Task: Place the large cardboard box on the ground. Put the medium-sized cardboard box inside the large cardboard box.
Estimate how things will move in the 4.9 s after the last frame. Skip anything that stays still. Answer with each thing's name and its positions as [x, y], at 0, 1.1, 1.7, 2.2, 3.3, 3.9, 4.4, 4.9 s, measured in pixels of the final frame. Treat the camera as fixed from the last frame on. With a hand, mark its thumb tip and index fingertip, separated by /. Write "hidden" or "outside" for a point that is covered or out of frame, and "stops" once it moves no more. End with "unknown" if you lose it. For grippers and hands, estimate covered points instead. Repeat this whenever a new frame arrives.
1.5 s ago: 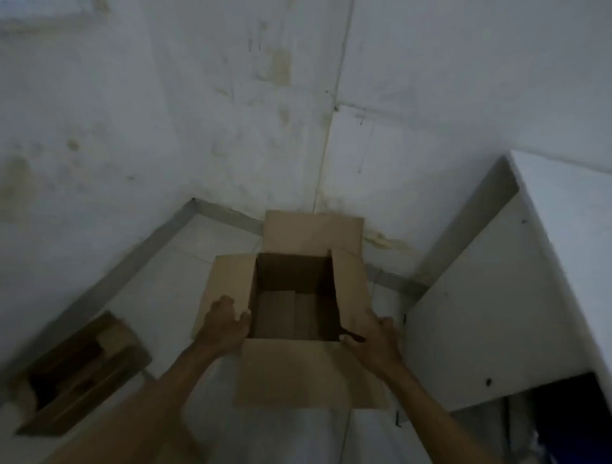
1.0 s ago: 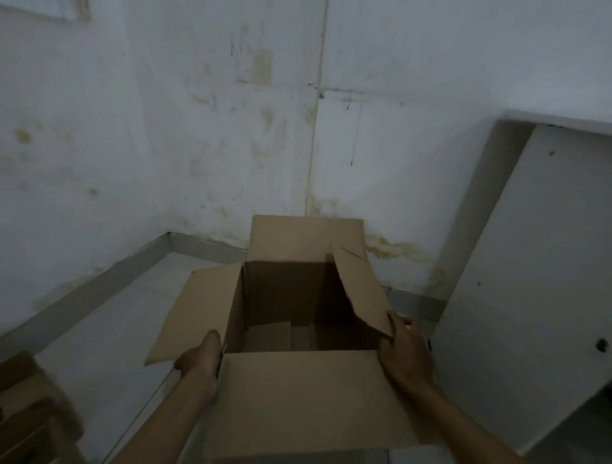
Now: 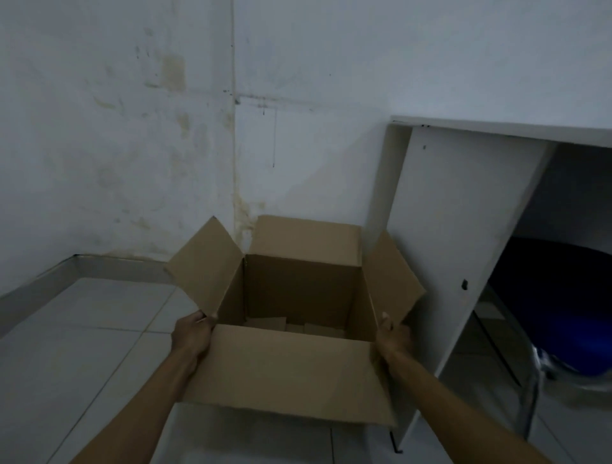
large cardboard box: [298, 316] [282, 334] stops
left hand: [216, 313]/[219, 317] [117, 356]/[125, 363] outside outside outside unknown
right hand: [387, 315]/[383, 334] [212, 325]/[211, 316] outside outside/[7, 462] [164, 424]/[167, 406] unknown

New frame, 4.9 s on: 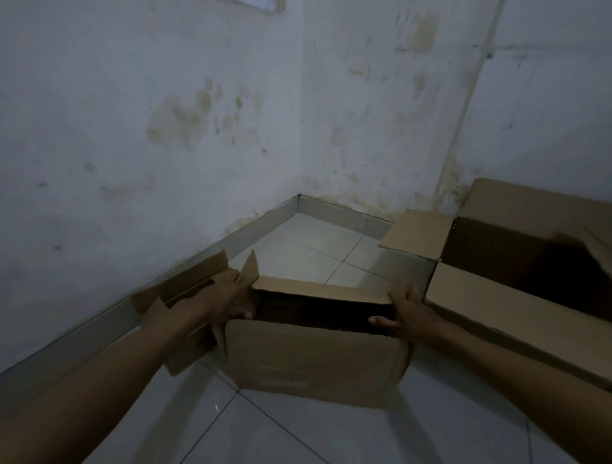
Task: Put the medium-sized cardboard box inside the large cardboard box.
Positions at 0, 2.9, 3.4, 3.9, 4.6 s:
medium cardboard box with printed interior: [314, 335] [322, 330] [319, 325] [302, 300] [314, 301]
small HUB-USB cardboard box: [182, 301] [301, 426] [269, 335] stops
left hand: [249, 311]/[253, 277] [248, 367]/[247, 361] [239, 338]/[236, 300] [236, 297]/[234, 274] [281, 271]/[275, 279]
right hand: [374, 320]/[392, 294] [384, 396]/[383, 389] [376, 389]/[386, 335] [326, 356]/[354, 322] [370, 293]/[371, 283]

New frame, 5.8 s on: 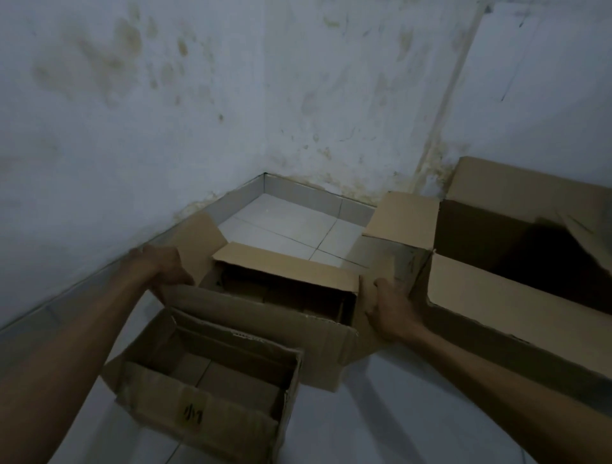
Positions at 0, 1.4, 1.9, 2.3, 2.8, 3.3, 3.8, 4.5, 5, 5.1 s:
medium cardboard box with printed interior: [277, 306] [482, 102] [550, 178] [611, 186] outside [583, 220] [582, 235] [525, 262] stops
left hand: [196, 280]/[173, 268] outside/[322, 9] [418, 97]/[400, 107] [454, 114]/[434, 130] [485, 146]/[448, 151] [486, 163]/[463, 156] [473, 180]/[470, 180] [446, 248]/[434, 231] [444, 257]/[421, 251] [441, 255]/[422, 245]
right hand: [369, 302]/[371, 292] outside outside outside outside outside outside [606, 292]/[603, 276] [611, 304]/[601, 287] [602, 295]/[595, 290]

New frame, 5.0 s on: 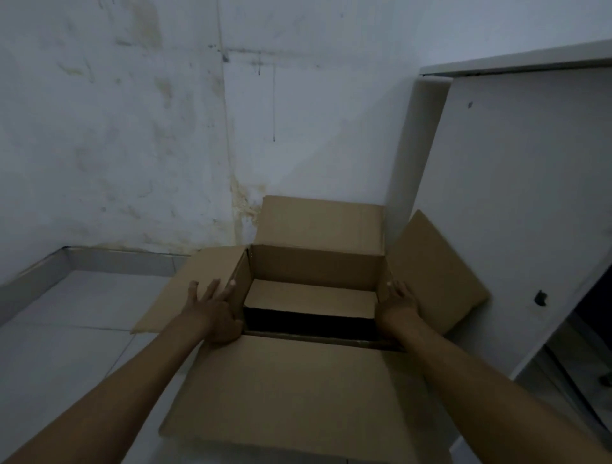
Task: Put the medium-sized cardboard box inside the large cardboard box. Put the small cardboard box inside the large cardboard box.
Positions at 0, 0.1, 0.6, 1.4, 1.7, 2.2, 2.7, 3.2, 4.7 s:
medium cardboard box with printed interior: [311, 311] [309, 311] [274, 330] stops
small HUB-USB cardboard box: hidden hidden hidden outside outside outside outside [231, 258] [204, 276]
left hand: [239, 322]/[225, 316] [237, 320]/[226, 308] [181, 316]/[187, 307] outside outside unknown
right hand: [387, 323]/[384, 304] [377, 318]/[378, 310] [253, 303]/[276, 325] outside outside outside [215, 203]/[210, 179] [331, 233]/[321, 238] [350, 255]/[355, 284]

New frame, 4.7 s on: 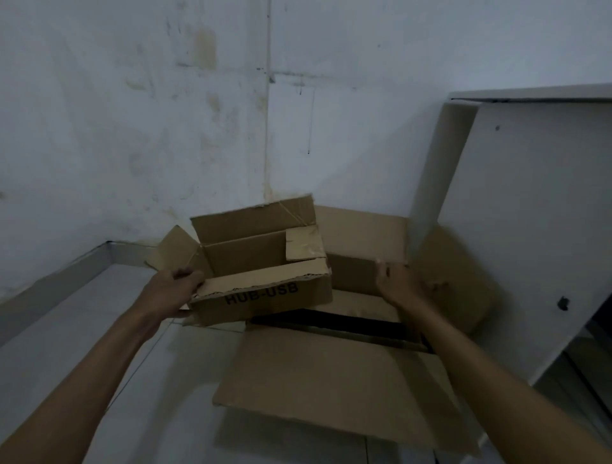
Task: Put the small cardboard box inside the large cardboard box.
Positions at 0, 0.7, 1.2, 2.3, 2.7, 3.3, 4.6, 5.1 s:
small HUB-USB cardboard box: [256, 268] [269, 265] [354, 258] [336, 247] [346, 255] [341, 305] [359, 322] [348, 327]
left hand: [202, 271]/[204, 274] [213, 262]/[202, 250] [306, 255]/[293, 243] [289, 247]/[277, 247] [300, 252]/[286, 244] [294, 297]/[288, 289] [303, 323]/[293, 343] [299, 327]/[294, 344]
right hand: [380, 260]/[383, 288] [389, 317]/[391, 305] [416, 269]/[404, 266] [396, 300]/[391, 275] [413, 275]/[422, 255] [417, 308]/[406, 287] [398, 334]/[404, 319] [374, 335]/[373, 330]

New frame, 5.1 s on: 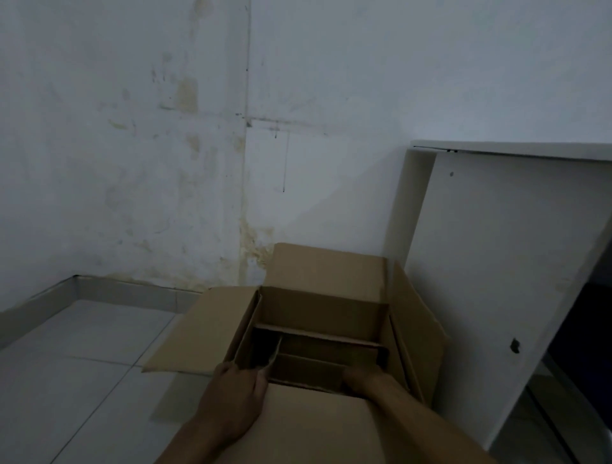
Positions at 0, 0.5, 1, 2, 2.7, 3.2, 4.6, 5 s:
large cardboard box: [316, 359] [316, 359] [309, 366] [219, 370] [141, 362] [91, 346] [20, 302] [7, 297]
medium cardboard box with printed interior: [316, 349] [316, 349] [316, 349] [223, 367] [148, 357] [99, 341] [29, 299] [16, 295]
small HUB-USB cardboard box: [316, 370] [319, 360] [319, 360] [233, 367] [159, 356] [110, 339] [37, 298] [24, 292]
left hand: [262, 371]/[257, 390] [240, 353]/[239, 363] [218, 355]/[217, 376] [101, 357]/[93, 369] [2, 353]/[12, 362] outside outside outside
right hand: [344, 378]/[344, 372] [356, 357]/[367, 378] [396, 390]/[422, 384] [331, 372]/[328, 376] [257, 350]/[255, 366] [197, 338]/[189, 361] [91, 307]/[100, 313] [76, 301]/[66, 319]

